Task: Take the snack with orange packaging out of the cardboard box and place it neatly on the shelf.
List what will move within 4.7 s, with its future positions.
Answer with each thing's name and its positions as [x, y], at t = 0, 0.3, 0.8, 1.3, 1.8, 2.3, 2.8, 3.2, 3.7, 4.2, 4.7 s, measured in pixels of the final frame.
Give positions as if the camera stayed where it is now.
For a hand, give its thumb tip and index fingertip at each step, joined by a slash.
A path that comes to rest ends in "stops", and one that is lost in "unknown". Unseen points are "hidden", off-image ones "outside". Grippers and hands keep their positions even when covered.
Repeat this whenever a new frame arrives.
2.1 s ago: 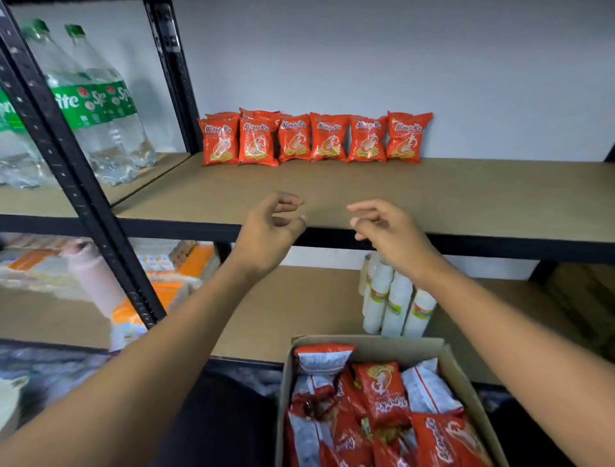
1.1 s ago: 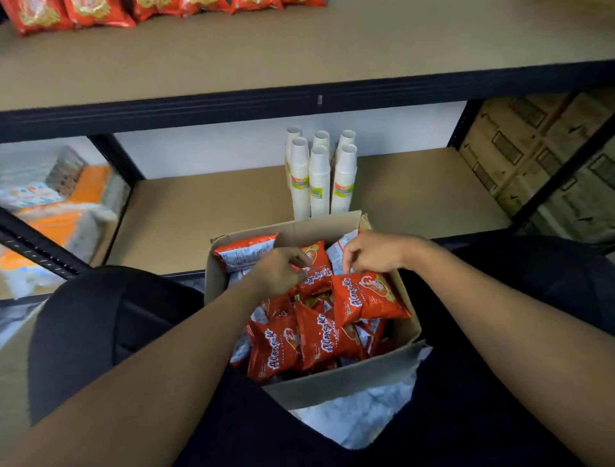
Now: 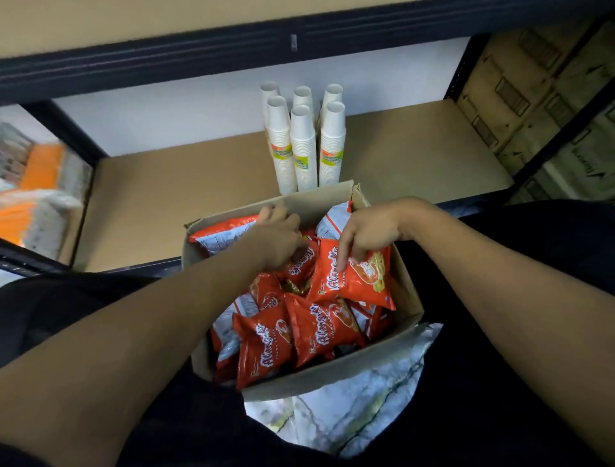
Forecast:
orange snack packet: [301, 260] [282, 219] [126, 92] outside outside outside outside outside stops
orange snack packet: [354, 274] [332, 245] [247, 82] outside outside outside outside outside stops
orange snack packet: [323, 327] [323, 327] [323, 327] [323, 327] [323, 327] [323, 327] [323, 327] [323, 327] [323, 327] [323, 327] [314, 300]
left hand: [298, 252]/[304, 247] [276, 240]/[281, 232] [133, 113]/[114, 70] outside outside outside outside outside [226, 172]/[220, 159] [315, 298]/[305, 279] [311, 276]/[294, 239]
right hand: [356, 258]/[335, 267] [343, 238]/[319, 242] [257, 63]/[219, 43] outside outside outside outside outside [285, 163]/[273, 145] [327, 234]/[317, 235] [334, 238]/[321, 231]

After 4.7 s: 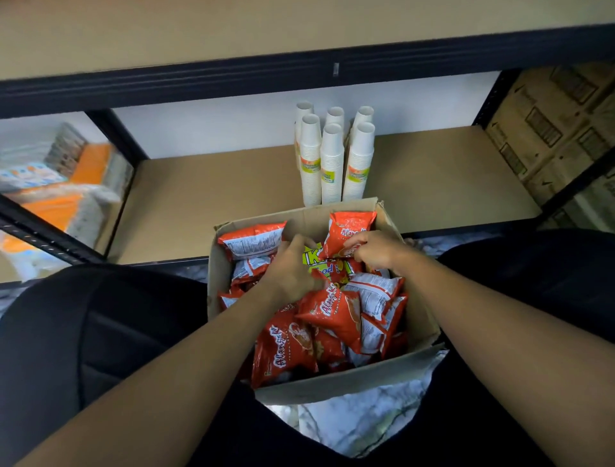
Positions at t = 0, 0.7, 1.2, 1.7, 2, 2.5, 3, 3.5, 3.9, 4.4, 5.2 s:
orange snack packet: [332, 310] [343, 286] [322, 262] [278, 168] [236, 38] outside outside outside stops
orange snack packet: [347, 232] [345, 232] [346, 224] [340, 147] [340, 58] outside outside outside outside stops
left hand: [330, 286]/[317, 249] [326, 287]/[319, 266] [310, 273]/[324, 254] [244, 159]/[259, 136] [242, 43]/outside outside outside outside outside outside [259, 291]/[253, 282]
right hand: [355, 252]/[342, 244] [335, 251]/[329, 237] [348, 238]/[334, 227] [328, 146]/[313, 129] [324, 48]/[303, 6] outside outside outside outside outside [287, 266]/[281, 263]

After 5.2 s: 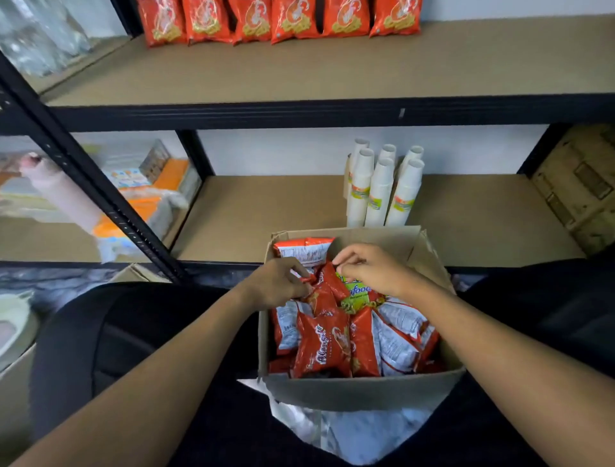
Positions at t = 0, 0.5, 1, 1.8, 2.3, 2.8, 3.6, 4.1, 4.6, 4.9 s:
orange snack packet: [322, 342] [317, 329] [320, 304] [320, 278] [336, 245] [330, 89] outside outside stops
orange snack packet: [363, 342] [363, 342] [357, 350] [359, 353] [391, 275] [422, 112] outside outside [409, 3] outside
left hand: [311, 290]/[307, 281] [321, 334]/[320, 294] [315, 288]/[301, 266] [325, 287]/[318, 278] [343, 259]/[333, 242] [339, 100]/[320, 67] [357, 6]/outside [355, 13]/outside [356, 11]/outside outside
right hand: [338, 272]/[334, 267] [346, 311]/[342, 308] [354, 320]/[339, 326] [346, 344]/[344, 317] [387, 274]/[376, 249] [423, 122]/[417, 74] [418, 2]/outside [405, 9]/outside [409, 6]/outside outside

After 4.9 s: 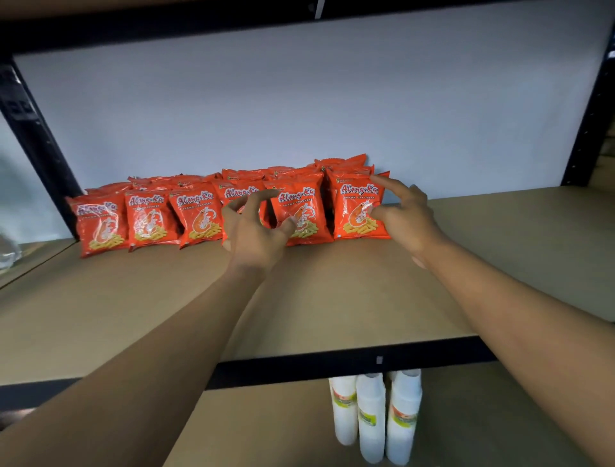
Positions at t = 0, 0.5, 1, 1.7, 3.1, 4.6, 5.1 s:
left hand: [298, 216]/[283, 190] [300, 344]/[284, 325] outside outside outside outside outside
right hand: [368, 210]/[369, 173] [355, 317]/[342, 286] outside outside outside outside outside

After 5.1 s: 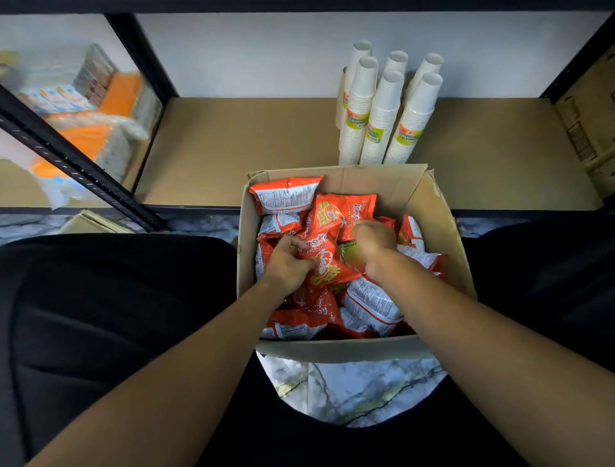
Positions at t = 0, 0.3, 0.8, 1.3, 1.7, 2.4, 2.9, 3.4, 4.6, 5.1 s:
orange snack packet: [322, 258] [319, 259] [301, 245] [292, 182] outside outside outside outside outside outside
orange snack packet: [344, 214] [344, 214] [350, 215] [378, 184] [426, 16] outside outside outside outside outside
left hand: [316, 260]/[307, 250] [316, 262]/[308, 248] [302, 248]/[296, 233] [291, 187]/[281, 157] outside outside outside outside outside [293, 164]/[289, 157]
right hand: [357, 230]/[347, 229] [352, 224]/[354, 226] [342, 215]/[346, 200] [370, 203]/[368, 162] [414, 36]/outside outside outside outside outside [345, 158]/[335, 145]

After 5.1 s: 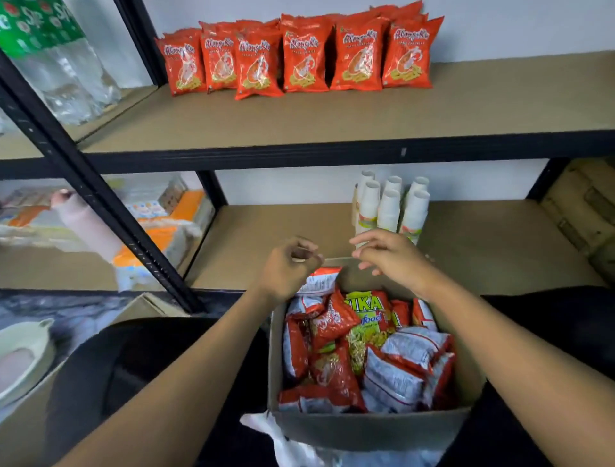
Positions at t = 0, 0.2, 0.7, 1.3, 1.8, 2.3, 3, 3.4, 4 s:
orange snack packet: [333, 316] [333, 316] [331, 317] [333, 316] [353, 309] [350, 301] [380, 280] [373, 209] [277, 88]
orange snack packet: [334, 374] [334, 374] [334, 368] [337, 367] [341, 357] [336, 355] [339, 345] [294, 286] [42, 62]
left hand: [320, 257]/[316, 252] [319, 301]/[316, 297] [324, 365]/[329, 358] [320, 372]/[338, 368] [329, 355]/[336, 351] [320, 352]/[339, 354] [325, 335]/[333, 317] [303, 274]/[289, 245] [152, 110]/[111, 107]
right hand: [357, 253]/[349, 244] [349, 284]/[342, 278] [341, 328]/[328, 320] [338, 323]/[331, 309] [365, 304]/[366, 296] [330, 308]/[333, 299] [366, 293]/[371, 286] [373, 225]/[365, 214] [281, 97]/[260, 80]

